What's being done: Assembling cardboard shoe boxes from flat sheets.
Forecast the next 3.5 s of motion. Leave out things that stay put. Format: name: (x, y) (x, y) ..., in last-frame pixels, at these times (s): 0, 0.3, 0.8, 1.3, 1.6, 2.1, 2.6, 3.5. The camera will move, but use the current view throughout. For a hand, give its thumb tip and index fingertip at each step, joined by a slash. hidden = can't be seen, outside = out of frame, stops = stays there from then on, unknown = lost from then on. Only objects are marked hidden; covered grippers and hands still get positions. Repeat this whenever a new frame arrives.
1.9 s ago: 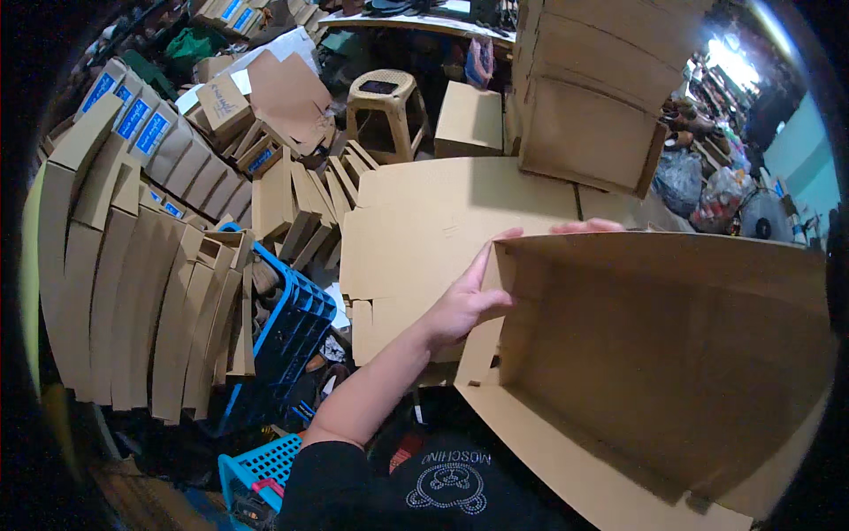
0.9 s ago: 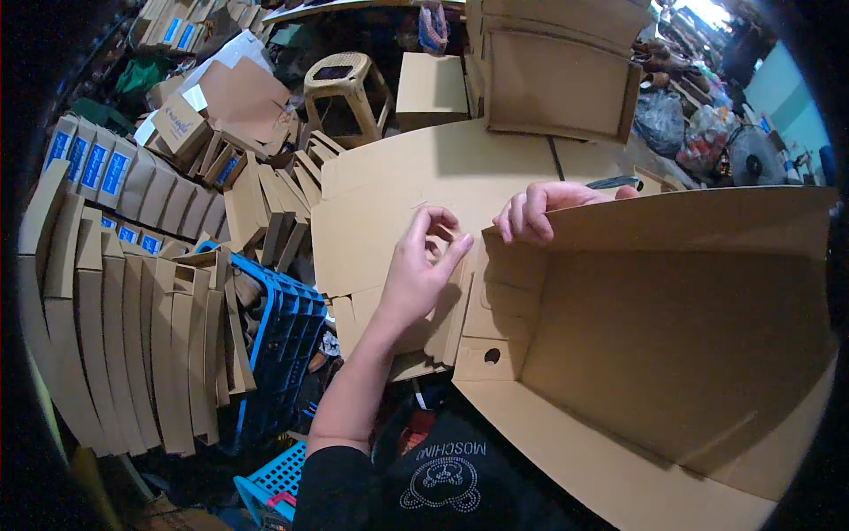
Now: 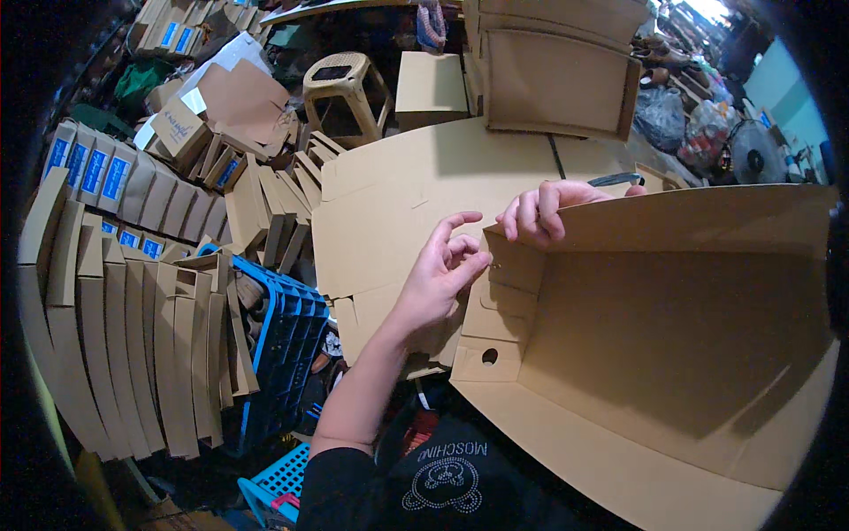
left hand: (489, 256)/(479, 216) (484, 268)/(470, 214) (488, 261)/(488, 256) (419, 250)/(409, 209) (487, 327)/(488, 281) (489, 327)/(493, 270) (477, 331)/(500, 263) (481, 339)/(460, 324)
right hand: (645, 178)/(561, 238) (636, 178)/(554, 241) (629, 174)/(552, 240) (609, 197)/(580, 226) (608, 200)/(595, 215) (618, 194)/(601, 210) (607, 202)/(593, 216) (586, 203)/(583, 219)

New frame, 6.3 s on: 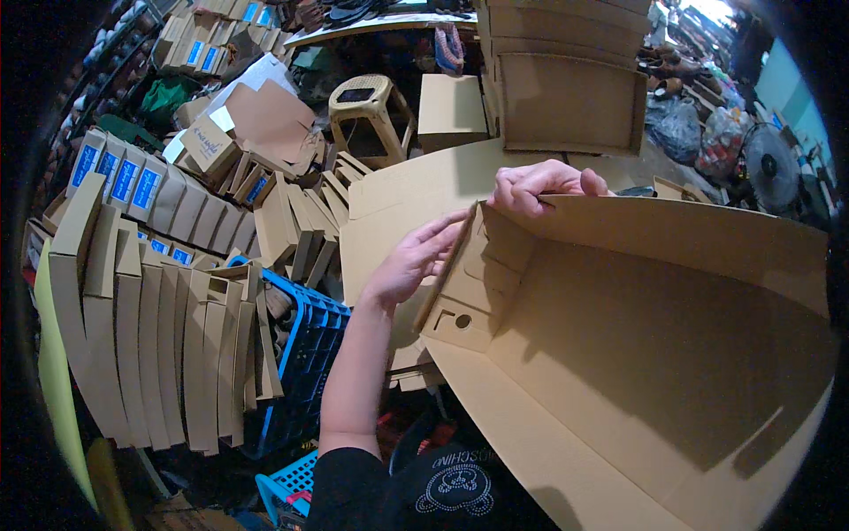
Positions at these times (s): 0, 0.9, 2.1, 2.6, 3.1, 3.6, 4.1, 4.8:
brown cardboard shoe box: (637, 345) (634, 359) (507, 240) (491, 226) (496, 246) (498, 256) (501, 260) (498, 264)
left hand: (453, 227)/(469, 216) (476, 256)/(466, 236) (319, 210)/(301, 167) (299, 199)/(285, 186) (294, 201)/(289, 184) (302, 191)/(298, 182) (299, 195)/(296, 186) (298, 197)/(293, 187)
right hand: (595, 169)/(548, 212) (576, 193)/(544, 226) (718, 262)/(624, 224) (652, 258)/(689, 207) (665, 270)/(707, 225) (670, 292)/(716, 245) (670, 298)/(717, 249) (672, 304)/(715, 264)

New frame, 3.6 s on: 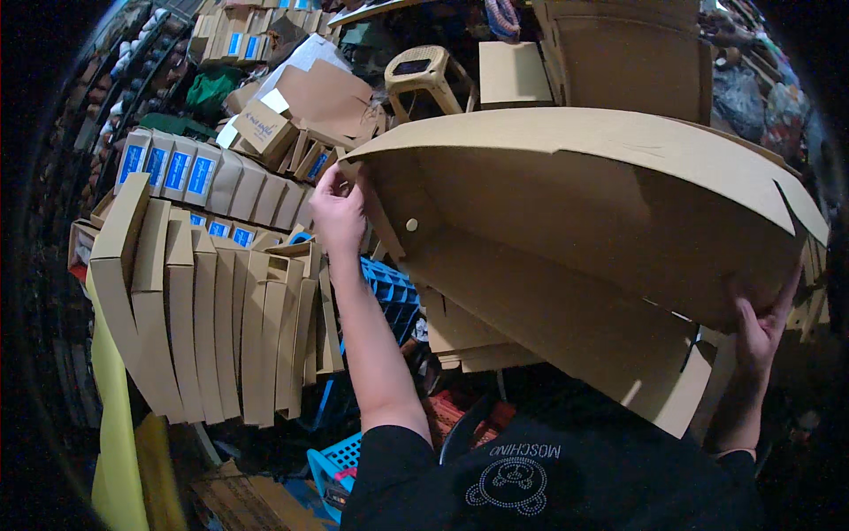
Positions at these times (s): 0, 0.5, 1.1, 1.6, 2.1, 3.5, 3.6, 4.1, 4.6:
brown cardboard shoe box: (570, 239) (573, 243) (570, 246) (575, 251) (572, 235) (588, 216) (592, 216) (587, 222) (588, 222)
left hand: (363, 168)/(358, 158) (360, 172)/(357, 163) (359, 174)/(354, 164) (356, 180)/(354, 168) (349, 187)/(345, 171) (411, 220)/(370, 166) (407, 220)/(370, 169) (397, 219)/(367, 179) (400, 217)/(370, 176)
right hand: (740, 290)/(787, 244) (740, 298)/(788, 249) (740, 303)/(784, 265) (743, 310)/(776, 265) (750, 276)/(790, 233) (745, 286)/(789, 238) (746, 287)/(790, 238) (745, 288)/(791, 243) (742, 296)/(792, 247)

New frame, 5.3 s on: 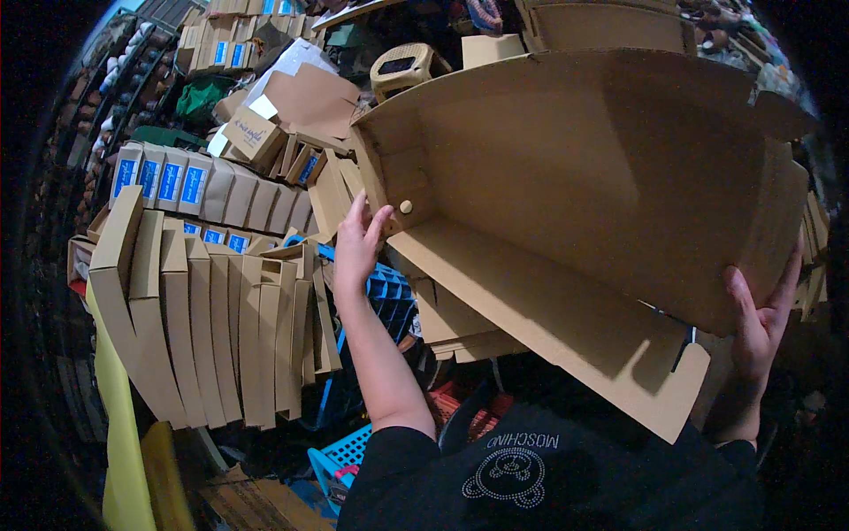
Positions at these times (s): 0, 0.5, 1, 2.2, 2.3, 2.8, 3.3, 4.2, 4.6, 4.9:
brown cardboard shoe box: (574, 202) (575, 203) (582, 202) (576, 220) (575, 222) (575, 223) (574, 230) stops
left hand: (384, 210)/(366, 194) (392, 218)/(368, 186) (392, 213)/(379, 195) (360, 154)/(354, 146) (358, 157)/(355, 147) (350, 165)/(356, 154) (354, 162)/(355, 153) (346, 171)/(352, 160) (349, 164)/(356, 146) (347, 167)/(356, 155)
right hand: (738, 270)/(784, 220) (740, 267)/(786, 220) (748, 266)/(792, 224) (748, 273)/(796, 220) (746, 276)/(794, 223) (750, 278)/(797, 223) (751, 283)/(798, 228) (753, 275)/(798, 222) (753, 282)/(798, 231) (752, 284)/(798, 229)

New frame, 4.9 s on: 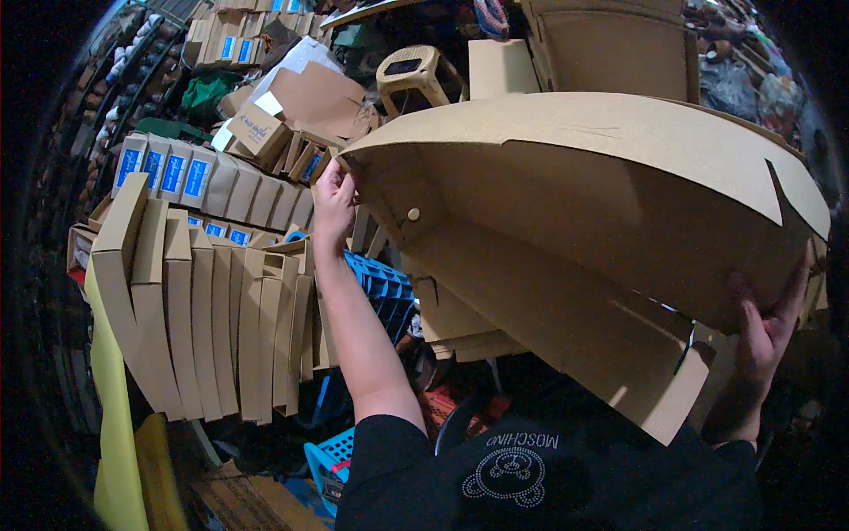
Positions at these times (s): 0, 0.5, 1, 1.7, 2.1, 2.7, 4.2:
left hand: (354, 166)/(363, 154) (354, 167)/(361, 155) (351, 160)/(359, 152) (353, 163)/(358, 151) (375, 191)/(355, 158) (373, 187)/(358, 158) (397, 207)/(374, 171)
right hand: (746, 289)/(793, 236) (744, 282)/(785, 237) (749, 289)/(796, 234) (750, 277)/(794, 229) (750, 269)/(791, 221) (750, 278)/(794, 229) (752, 276)/(792, 232)

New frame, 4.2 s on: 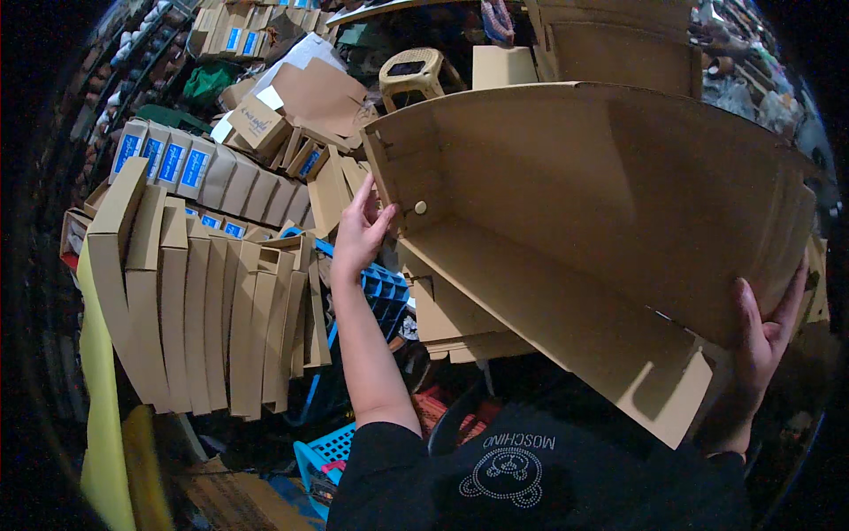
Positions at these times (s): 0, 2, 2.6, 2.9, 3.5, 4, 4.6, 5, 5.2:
brown cardboard shoe box: (584, 223) (565, 259) (558, 268) (557, 267) (569, 261) (563, 269) (582, 267) (597, 259) (590, 255)
left hand: (396, 206)/(374, 169) (423, 206)/(416, 185) (411, 209)/(404, 193) (416, 207)/(409, 198) (435, 187)/(423, 171) (451, 142)/(444, 133) (433, 168)/(428, 171) (461, 188)/(450, 164) (603, 367)/(610, 320)
right hand: (747, 284)/(787, 243) (448, 172)/(453, 153) (430, 198)/(427, 181) (429, 200)/(418, 184) (488, 127)/(478, 122) (466, 119)/(467, 113) (702, 123)/(683, 101) (744, 272)/(743, 247) (710, 282)/(719, 258)

